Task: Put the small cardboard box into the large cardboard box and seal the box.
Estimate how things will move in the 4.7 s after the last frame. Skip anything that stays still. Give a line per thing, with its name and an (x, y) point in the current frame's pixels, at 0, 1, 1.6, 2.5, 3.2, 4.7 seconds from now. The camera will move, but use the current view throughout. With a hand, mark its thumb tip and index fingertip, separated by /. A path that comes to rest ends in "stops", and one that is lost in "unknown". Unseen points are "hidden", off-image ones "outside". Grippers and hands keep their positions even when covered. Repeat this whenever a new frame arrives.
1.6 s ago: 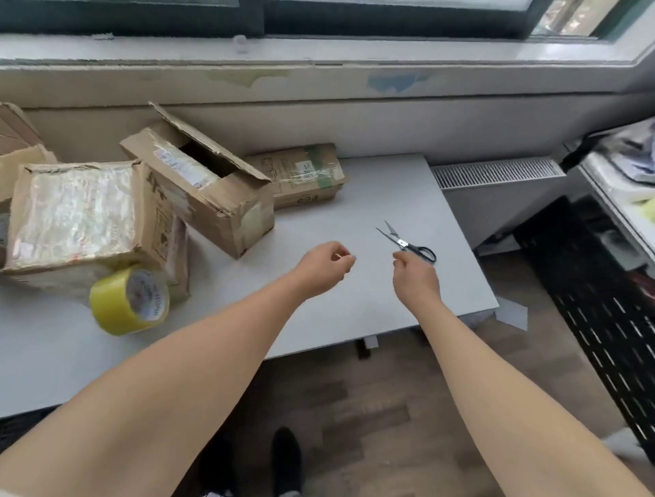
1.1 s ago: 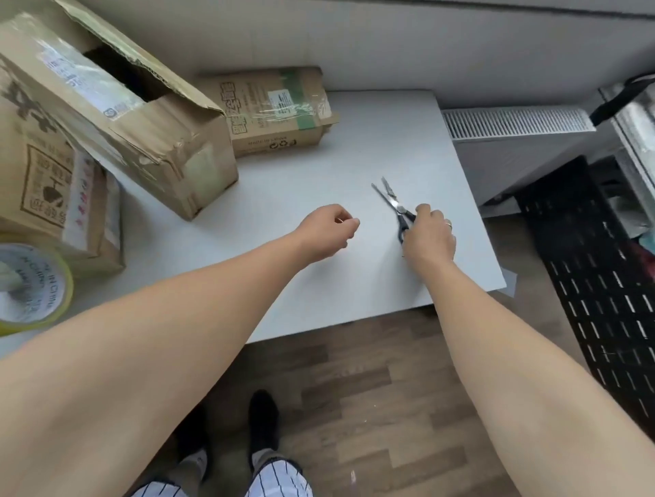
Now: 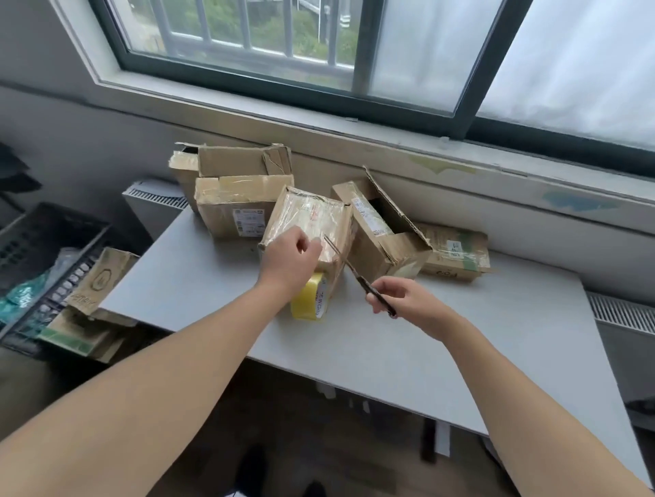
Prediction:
black-handled scissors: (365, 285) (356, 290) (348, 278) (344, 281) (350, 297) (399, 342)
yellow tape roll: (310, 296) (291, 307) (294, 298) (292, 309) (288, 335) (237, 310)
large taped cardboard box with black characters: (312, 238) (312, 238) (312, 238) (312, 238) (312, 238) (303, 257)
left hand: (315, 238)/(306, 253) (317, 284)/(306, 280) (310, 273)/(308, 287) (304, 283)/(307, 286) (307, 308)/(308, 313) (260, 283)/(262, 293)
right hand: (365, 296)/(369, 302) (352, 295)/(360, 303) (346, 282)/(353, 292) (340, 282)/(346, 294) (348, 311)/(363, 310) (315, 277)/(310, 252)

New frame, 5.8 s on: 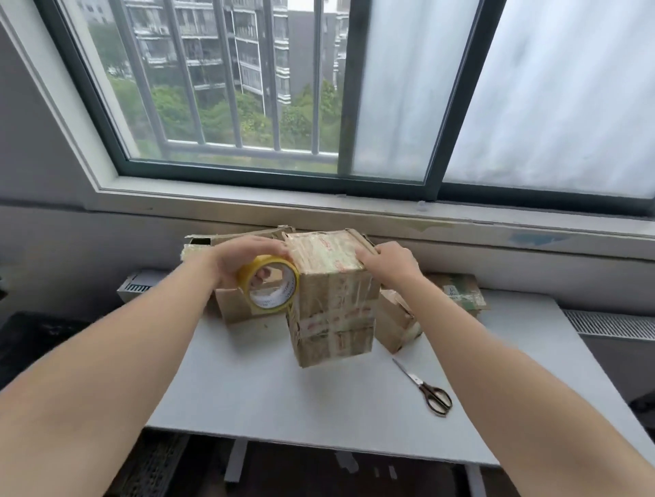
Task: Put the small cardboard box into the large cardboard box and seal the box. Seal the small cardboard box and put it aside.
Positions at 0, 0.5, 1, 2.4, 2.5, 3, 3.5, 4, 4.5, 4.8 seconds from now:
yellow tape roll: (269, 283) (424, 205) (561, 270) (469, 281) (466, 283) (458, 279) (461, 271) (404, 228) (255, 289) (253, 324)
large taped cardboard box with black characters: (332, 295) (480, 235) (595, 295) (553, 301) stops
small cardboard box with green stripe: (457, 293) (457, 293) (457, 293) (457, 293) (457, 293) (454, 294) (462, 278) (465, 184) (311, 278) (312, 325)
left hand: (295, 254)/(294, 263) (453, 171)/(453, 183) (593, 251)/(595, 259) (484, 260)/(487, 267) (481, 264)/(480, 269) (467, 257)/(470, 262) (465, 247)/(473, 253) (410, 194)/(418, 207) (268, 258)/(278, 269) (270, 302)/(283, 301)
right hand: (358, 248)/(372, 268) (562, 194)/(567, 227) outside (487, 278)/(489, 282) (485, 284)/(490, 286) (472, 297)/(486, 303) (494, 270)/(493, 268) (492, 182)/(488, 178) (339, 259)/(333, 255) (338, 319)/(328, 317)

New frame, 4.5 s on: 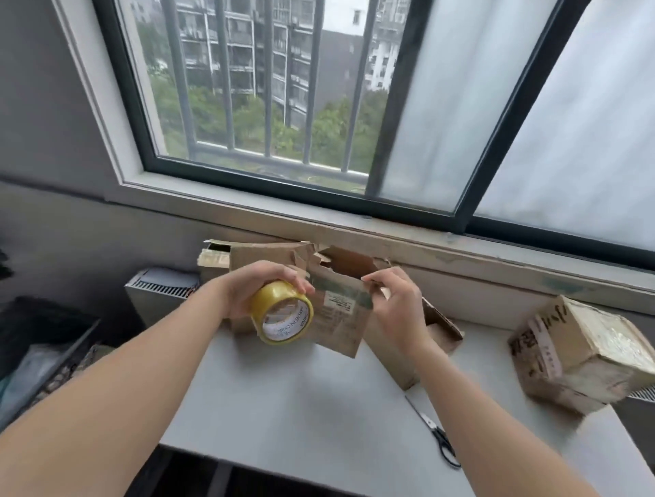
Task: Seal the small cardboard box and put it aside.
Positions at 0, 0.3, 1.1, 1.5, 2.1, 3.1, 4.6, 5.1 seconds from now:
yellow tape roll: (281, 313) (272, 349) (279, 350) (281, 353) (258, 357) (279, 379) (267, 401) (279, 418)
small cardboard box with green stripe: (338, 305) (329, 354) (329, 355) (325, 352) (324, 354) (331, 356) (324, 365) (328, 371)
left hand: (299, 281)/(308, 294) (294, 327)/(305, 326) (296, 323)/(300, 337) (302, 328)/(306, 342) (289, 341)/(284, 357) (312, 358)/(307, 369) (309, 379)/(294, 392) (324, 392)/(314, 401)
right hand: (371, 290)/(365, 284) (358, 351)/(349, 348) (357, 329)/(352, 323) (352, 348)/(356, 332) (350, 363)/(346, 333) (353, 315)/(348, 320) (342, 349)/(350, 332) (338, 344)/(343, 339)

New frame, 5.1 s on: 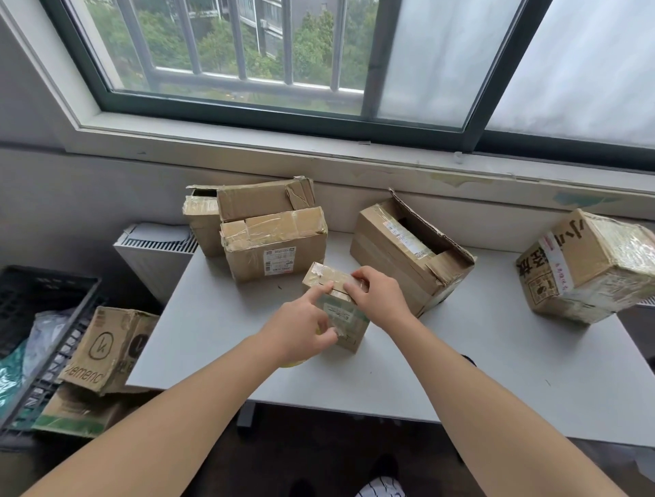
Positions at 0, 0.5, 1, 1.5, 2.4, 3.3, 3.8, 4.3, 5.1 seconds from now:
yellow tape roll: (294, 359) (302, 349) (288, 362) (286, 365) hidden (299, 318) (338, 271) (389, 265) (431, 314)
left hand: (336, 330)/(327, 339) (325, 323)/(319, 333) (325, 331)/(313, 340) (324, 332)/(311, 345) (324, 336)/(311, 352) (317, 285)/(322, 293) (333, 235)/(348, 239) (352, 235)/(355, 247) (301, 249)/(302, 258)
right hand: (347, 281)/(351, 275) (343, 285)/(354, 282) (350, 275)/(357, 276) (348, 277)/(345, 278) (345, 301)/(348, 274) (364, 283)/(361, 266) (343, 283)/(348, 293) (383, 242)/(399, 259) (391, 281)/(417, 296)

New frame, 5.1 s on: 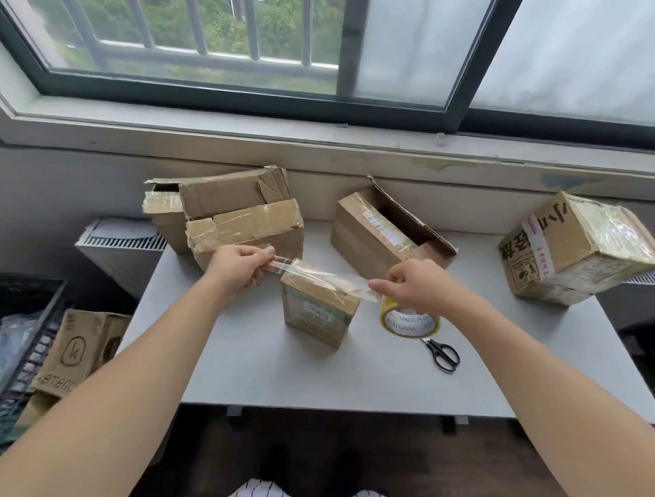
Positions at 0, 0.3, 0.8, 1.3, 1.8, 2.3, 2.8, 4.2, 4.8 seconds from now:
yellow tape roll: (410, 315) (404, 324) (403, 327) (390, 333) (381, 333) (378, 332) (375, 334) (378, 327) (285, 289)
small cardboard box with green stripe: (319, 305) (319, 305) (319, 305) (321, 305) (320, 305) (322, 303) (324, 308) (330, 311) (316, 323)
left hand: (273, 249)/(275, 259) (285, 254)/(282, 264) (300, 263)/(276, 267) (297, 267)/(291, 272) (296, 262)/(279, 262) (294, 255)/(278, 284) (339, 278)/(295, 281) (348, 321)/(361, 281) (290, 324)/(294, 280)
right hand: (369, 281)/(396, 296) (367, 289)/(408, 304) (366, 291)/(404, 308) (363, 295)/(394, 319) (361, 294)/(385, 322) (361, 293)/(380, 321) (359, 295)/(376, 323) (361, 287)/(387, 317) (266, 284)/(287, 289)

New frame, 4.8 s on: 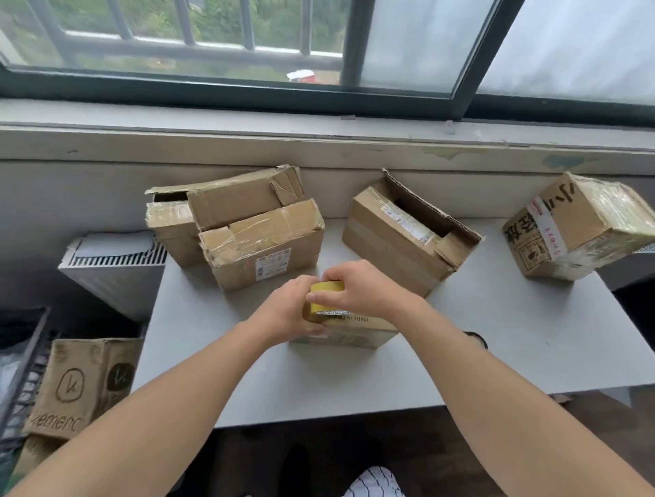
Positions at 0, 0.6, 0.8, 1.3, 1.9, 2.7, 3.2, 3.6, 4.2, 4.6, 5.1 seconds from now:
yellow tape roll: (327, 298) (428, 331) (424, 333) (418, 338) (420, 309) (421, 321) (408, 327) (422, 316) (407, 281) (391, 298) (394, 270)
small cardboard box with green stripe: (345, 326) (341, 322) (341, 321) (329, 321) (326, 313) (326, 323) (327, 324) (339, 313) (325, 304) stops
left hand: (328, 332)/(325, 285) (312, 332)/(309, 300) (311, 333)/(309, 301) (390, 361)/(378, 298) (388, 337)/(377, 303) (380, 342)/(369, 295) (386, 341)/(375, 297) (406, 326)/(394, 297) (322, 307)/(312, 272) (306, 314)/(300, 279) (308, 314)/(302, 280)
right hand: (309, 295)/(328, 298) (393, 313)/(423, 324) (392, 317)/(419, 328) (391, 317)/(410, 330) (400, 295)/(427, 306) (399, 309)/(425, 318) (392, 314)/(409, 327) (405, 291)/(433, 309) (372, 264)/(404, 269) (361, 282)/(388, 289) (368, 260)/(399, 264)

